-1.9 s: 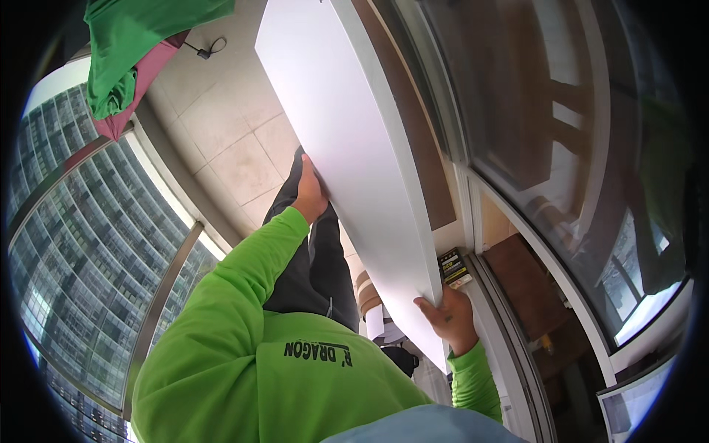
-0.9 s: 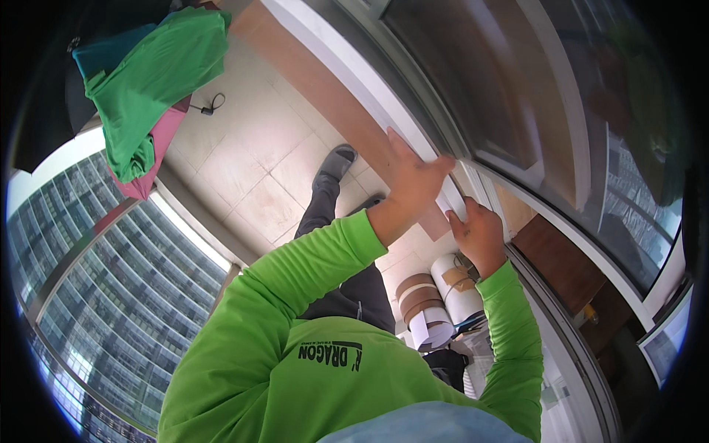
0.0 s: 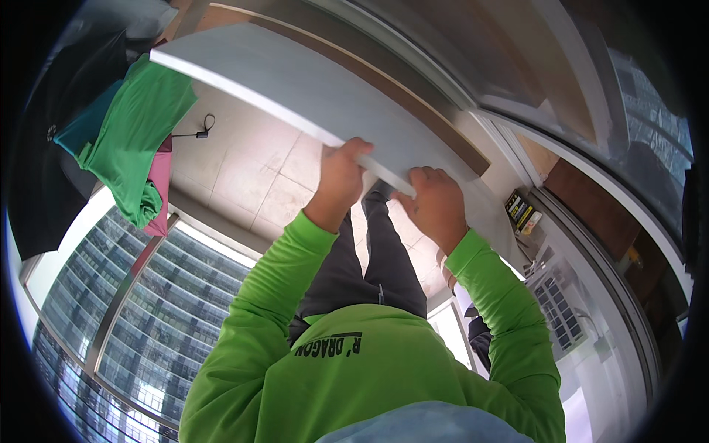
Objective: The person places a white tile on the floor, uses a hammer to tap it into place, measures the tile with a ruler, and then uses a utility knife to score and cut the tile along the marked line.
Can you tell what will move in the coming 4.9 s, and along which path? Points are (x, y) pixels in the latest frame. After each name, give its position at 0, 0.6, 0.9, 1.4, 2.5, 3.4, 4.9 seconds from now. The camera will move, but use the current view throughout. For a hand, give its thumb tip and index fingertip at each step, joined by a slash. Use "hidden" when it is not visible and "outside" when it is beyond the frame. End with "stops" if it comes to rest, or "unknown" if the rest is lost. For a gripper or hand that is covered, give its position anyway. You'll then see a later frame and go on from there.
large white rectangular panel: (327, 111) (371, 157) (387, 172) (382, 163) (394, 137) (401, 139) (415, 129)
left hand: (369, 153)/(367, 133) (315, 168)/(317, 151) (299, 173)/(303, 151) (283, 176)/(289, 147) (284, 121)/(288, 123) (351, 231)/(339, 211) (438, 218)/(435, 215)
right hand: (401, 198)/(414, 182) (500, 245)/(494, 258) (495, 238)/(480, 242) (490, 234)/(486, 236) (484, 200)/(467, 208) (387, 272)/(377, 275) (401, 303)/(404, 293)

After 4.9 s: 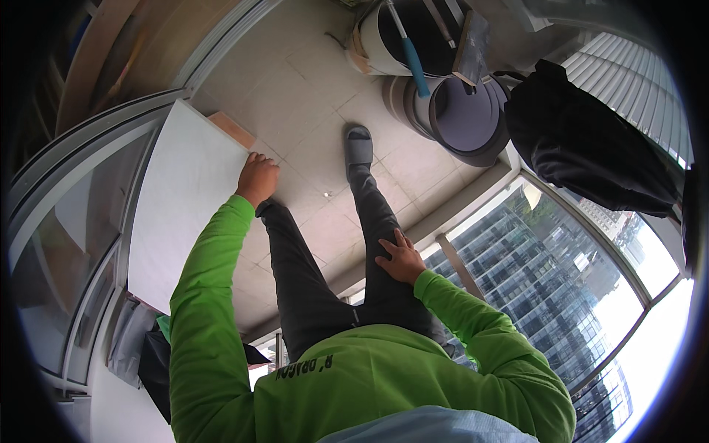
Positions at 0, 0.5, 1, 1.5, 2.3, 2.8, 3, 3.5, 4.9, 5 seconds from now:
wooden sanding block: (471, 49) (471, 49) (473, 42) (420, 22) (419, 128) (452, 122) (446, 113) (441, 115) (448, 115) (449, 116)
left hand: (273, 174)/(272, 176) (275, 179)/(273, 178) (197, 151)/(173, 153) (188, 152)/(167, 162) stops
right hand: (378, 261)/(381, 240) (433, 165)/(436, 159) (459, 36)/(493, 34) (425, 50)/(448, 24) (426, 155)/(447, 125) (446, 129)/(478, 125) (441, 123)/(470, 111) (435, 126)/(466, 110) (447, 114)/(452, 113) (447, 114)/(452, 113)

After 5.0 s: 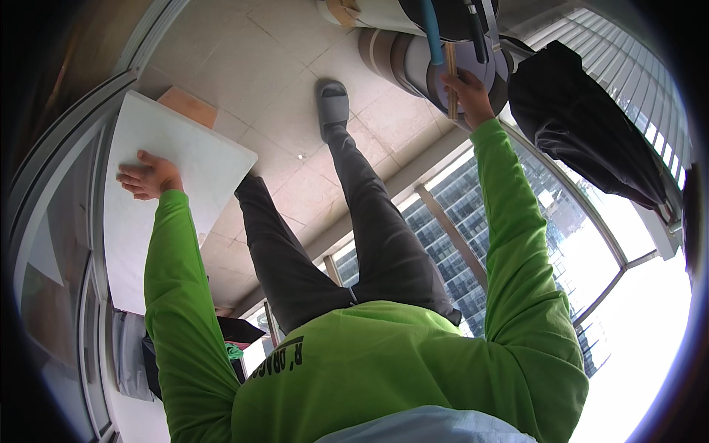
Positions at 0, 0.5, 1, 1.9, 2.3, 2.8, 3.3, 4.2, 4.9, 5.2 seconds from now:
large white rectangular panel: (153, 199) (152, 195) hidden hidden (153, 220) (155, 209) hidden hidden (160, 195) (159, 198)
claw hammer with blue handle: (429, 17) (429, 17) (429, 17) outside (251, 97) (138, 125) (126, 141) (138, 156) (156, 115) (160, 120)
right hand: (442, 75)/(444, 72) (454, 68)/(461, 70) outside outside (327, 42)/(323, 50) (174, 69)/(179, 84) (165, 71)/(171, 83) (183, 86)/(190, 98) (158, 103)/(151, 87) (158, 110)/(151, 94)

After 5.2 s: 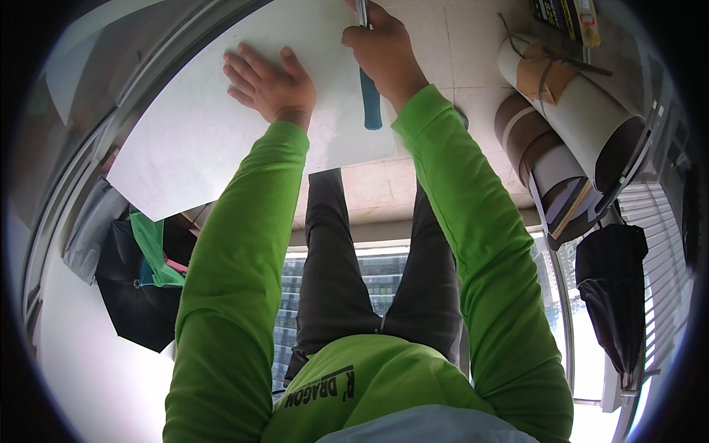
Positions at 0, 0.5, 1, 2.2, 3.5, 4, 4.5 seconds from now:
large white rectangular panel: (255, 111) (248, 114) (242, 118) hidden hidden (258, 119) (256, 122)
claw hammer with blue handle: (367, 44) (407, 84) (449, 38) (391, 47) (404, 158) (440, 187) (431, 202)
right hand: (349, 26)/(347, 1) (392, 52)/(385, 68) (460, 16)/(429, 46) (381, 30)/(383, 52) (403, 145)/(407, 160) (443, 184)/(428, 201) (431, 193)/(421, 211)

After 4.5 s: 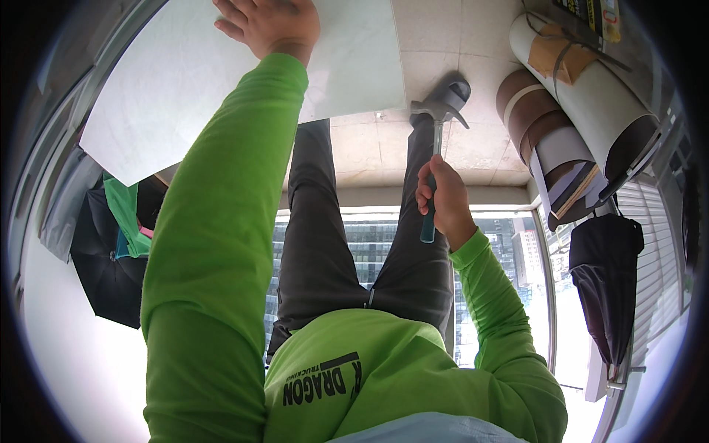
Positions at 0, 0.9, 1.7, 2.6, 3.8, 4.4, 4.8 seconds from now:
large white rectangular panel: (244, 61) hidden (227, 66) (227, 69) (249, 36) (250, 40) (238, 50)
claw hammer with blue handle: (435, 164) (440, 110) (432, 2) outside (193, 39) (187, 35) (169, 47)
right hand: (436, 154)/(423, 173) (441, 98)/(426, 121) outside/(416, 5) outside (185, 55)/(186, 55) (175, 49)/(175, 48) (634, 74)/(634, 68)

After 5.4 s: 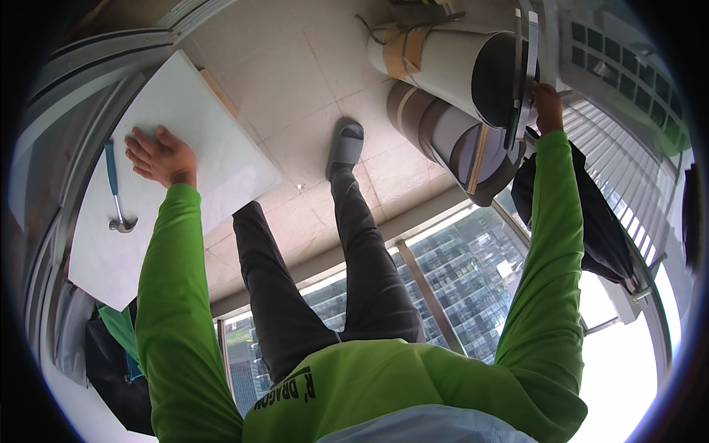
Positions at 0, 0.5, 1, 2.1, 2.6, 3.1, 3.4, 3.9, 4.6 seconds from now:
large white rectangular panel: (164, 177) (162, 187) (160, 194) (162, 193) (157, 190) (157, 185) (157, 183) stops
steel ruler: (531, 66) (528, 37) (224, 122) (204, 121) (214, 106) (215, 100) (224, 95) (215, 93) (219, 100)
left hand: (162, 126)/(134, 128) (162, 124)/(133, 128) (168, 120)/(141, 119) (228, 122)/(195, 79) (236, 117)/(180, 75) (240, 115)/(186, 76) stops
right hand: (531, 83)/(529, 84) (531, 55)/(524, 50) (284, 115)/(292, 107) (254, 46)/(255, 61) (242, 43)/(242, 67) (245, 39)/(243, 63) (242, 49)/(249, 56) (232, 50)/(236, 57) (248, 59)/(247, 51)

